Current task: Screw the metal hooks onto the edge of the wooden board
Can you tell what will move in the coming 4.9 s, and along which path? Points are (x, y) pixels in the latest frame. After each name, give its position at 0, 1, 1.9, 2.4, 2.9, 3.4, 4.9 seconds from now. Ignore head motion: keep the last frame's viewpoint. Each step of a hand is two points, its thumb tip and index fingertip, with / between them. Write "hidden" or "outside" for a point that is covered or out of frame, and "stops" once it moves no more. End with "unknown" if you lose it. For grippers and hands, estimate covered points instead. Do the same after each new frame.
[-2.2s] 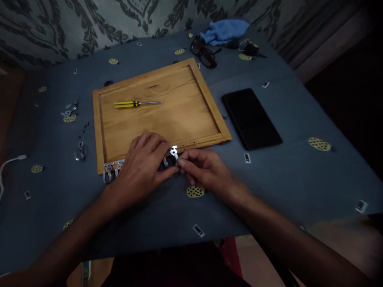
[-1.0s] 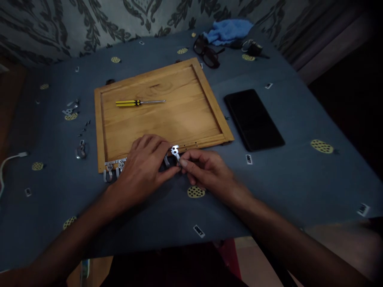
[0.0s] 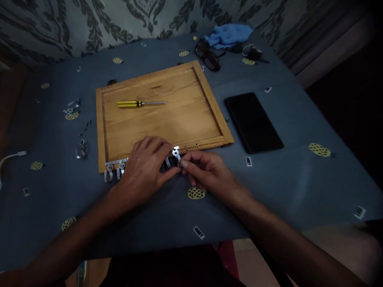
right hand: (175, 161)/(184, 172) (174, 161)/(184, 172) (188, 166)/(180, 162) (189, 165)/(176, 159) stops

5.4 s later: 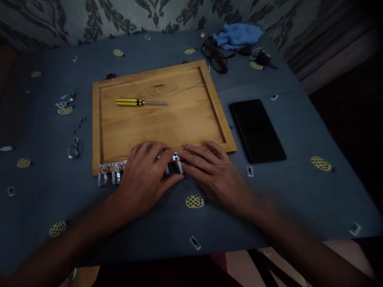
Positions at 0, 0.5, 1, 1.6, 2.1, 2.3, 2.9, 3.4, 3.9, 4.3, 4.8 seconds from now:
left hand: (181, 172)/(175, 156) (147, 171)/(139, 152) (170, 184)/(162, 157) (171, 173)/(167, 158) (168, 173)/(167, 158) (168, 173)/(166, 157) (148, 165)/(141, 148) (62, 146)/(65, 141) (32, 150)/(42, 146) (50, 149)/(55, 148) (178, 177)/(170, 153)

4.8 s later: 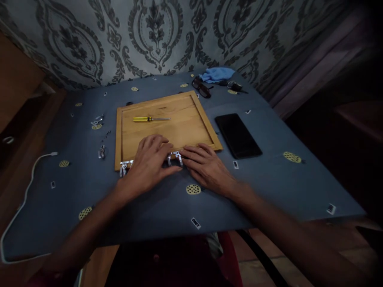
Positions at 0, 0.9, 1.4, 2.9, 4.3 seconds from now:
left hand: (179, 166)/(173, 149) (181, 164)/(177, 155) (180, 164)/(175, 154) (175, 170)/(169, 156) (181, 169)/(175, 155)
right hand: (188, 166)/(178, 162) (188, 166)/(176, 162) (186, 167)/(175, 162) (176, 161)/(177, 160) (177, 163)/(177, 161)

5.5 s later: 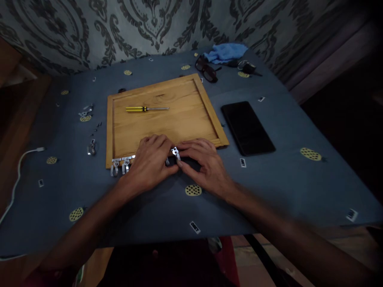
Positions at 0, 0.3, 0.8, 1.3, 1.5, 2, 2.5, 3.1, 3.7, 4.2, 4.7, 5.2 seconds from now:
left hand: (176, 161)/(173, 152) (178, 162)/(173, 151) (179, 162)/(175, 151) (181, 162)/(176, 152) (183, 162)/(176, 151) (181, 164)/(175, 152) (181, 164)/(176, 150) (181, 164)/(175, 152) (181, 165)/(175, 152) (182, 163)/(175, 152) (181, 167)/(173, 152) (73, 133)/(82, 130)
right hand: (178, 160)/(175, 159) (177, 160)/(174, 159) (178, 160)/(175, 159) (178, 159)/(174, 160) (180, 161)/(173, 158) (182, 164)/(177, 161) (185, 164)/(177, 159) (187, 164)/(177, 162) stops

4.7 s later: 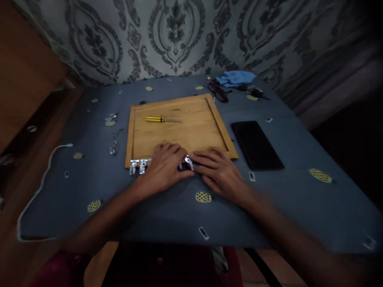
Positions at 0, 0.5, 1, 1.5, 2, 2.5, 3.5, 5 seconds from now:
silver metal hook: (111, 117) (111, 117) (111, 117) (111, 117) (112, 118) (111, 134) (109, 189) (114, 184)
left hand: (193, 173)/(186, 159) (102, 133)/(109, 132) (116, 138)/(115, 132) (117, 137)/(115, 131) (110, 121)/(107, 117) (107, 123)/(106, 120) (111, 184)/(111, 183) (120, 193)/(112, 181)

